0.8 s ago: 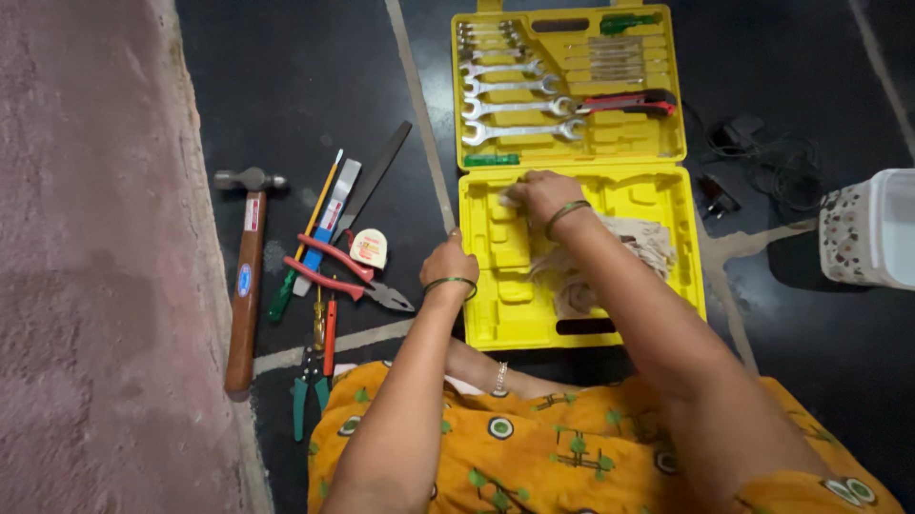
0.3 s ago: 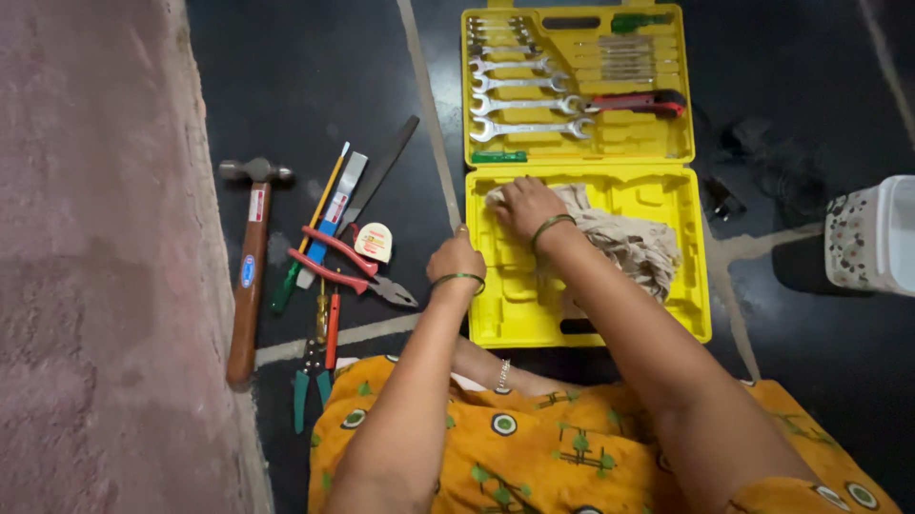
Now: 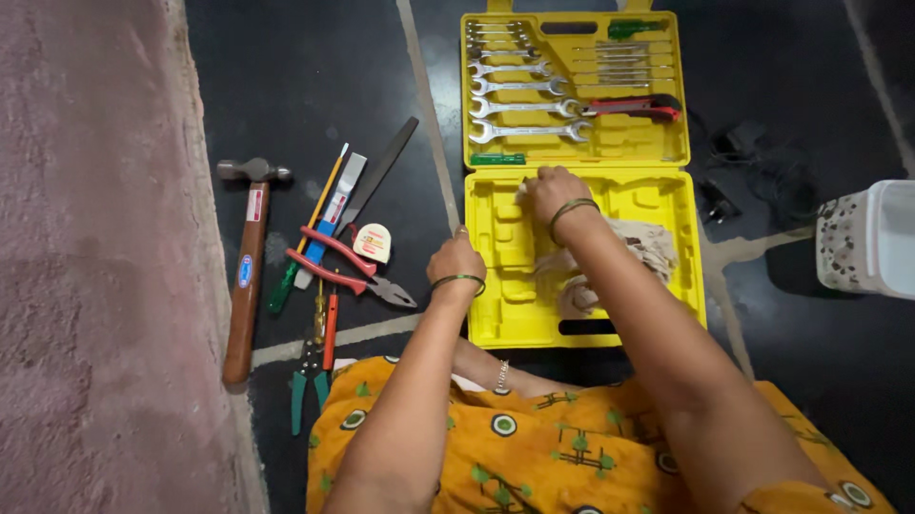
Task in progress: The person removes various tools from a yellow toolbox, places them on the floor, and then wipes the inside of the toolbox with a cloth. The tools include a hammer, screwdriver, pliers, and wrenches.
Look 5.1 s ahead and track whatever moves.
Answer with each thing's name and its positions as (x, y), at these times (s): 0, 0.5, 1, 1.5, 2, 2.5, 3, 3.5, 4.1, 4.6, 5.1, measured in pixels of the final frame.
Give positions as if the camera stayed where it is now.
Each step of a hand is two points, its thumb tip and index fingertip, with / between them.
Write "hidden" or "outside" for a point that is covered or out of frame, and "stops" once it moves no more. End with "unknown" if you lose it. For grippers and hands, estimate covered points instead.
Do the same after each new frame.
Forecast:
beige cloth rag: (623, 253) (617, 250) (617, 250) (619, 253) (612, 253) (602, 249) (603, 251) (597, 255) (594, 261) (566, 251) (577, 248)
left hand: (469, 248)/(461, 227) (470, 250)/(461, 227) (467, 250)/(461, 229) (479, 257)/(467, 234) (480, 258)/(468, 234) (479, 259)/(470, 239) (482, 269)/(467, 241) (447, 240)/(453, 235) (447, 226)/(456, 235) (502, 240)/(506, 215) (554, 250)/(552, 241)
right hand: (529, 202)/(530, 198) (513, 192)/(515, 189) (502, 198)/(500, 195) (517, 167)/(528, 162) (518, 189)/(520, 175) (478, 202)/(473, 200) (470, 188)/(468, 184) (481, 257)/(480, 255) (482, 297)/(478, 290) (573, 218)/(561, 205) (592, 211)/(573, 202)

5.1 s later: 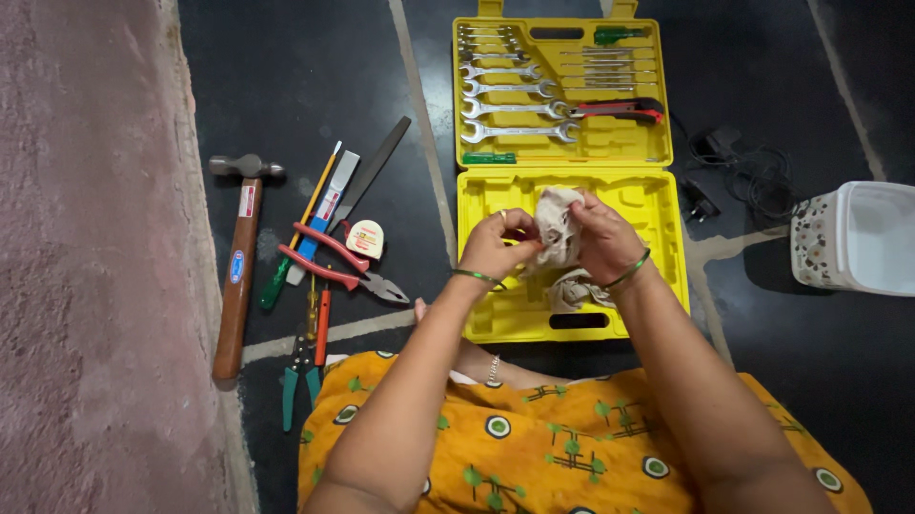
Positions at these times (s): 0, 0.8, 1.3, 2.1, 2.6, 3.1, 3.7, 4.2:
beige cloth rag: (562, 243) (593, 238) (575, 246) (575, 239) (580, 252) (614, 260) (601, 260) (606, 262)
left hand: (540, 244)/(537, 235) (478, 243)/(469, 240) (461, 254)/(445, 216) (458, 257)/(441, 219) (455, 259)/(441, 220) stops
right hand: (577, 205)/(559, 196) (668, 172)/(637, 166) (480, 181)/(473, 177) (476, 181)/(472, 174) (686, 202)/(689, 196) (732, 225)/(721, 186) (676, 224)/(674, 219) (668, 192)/(680, 187)

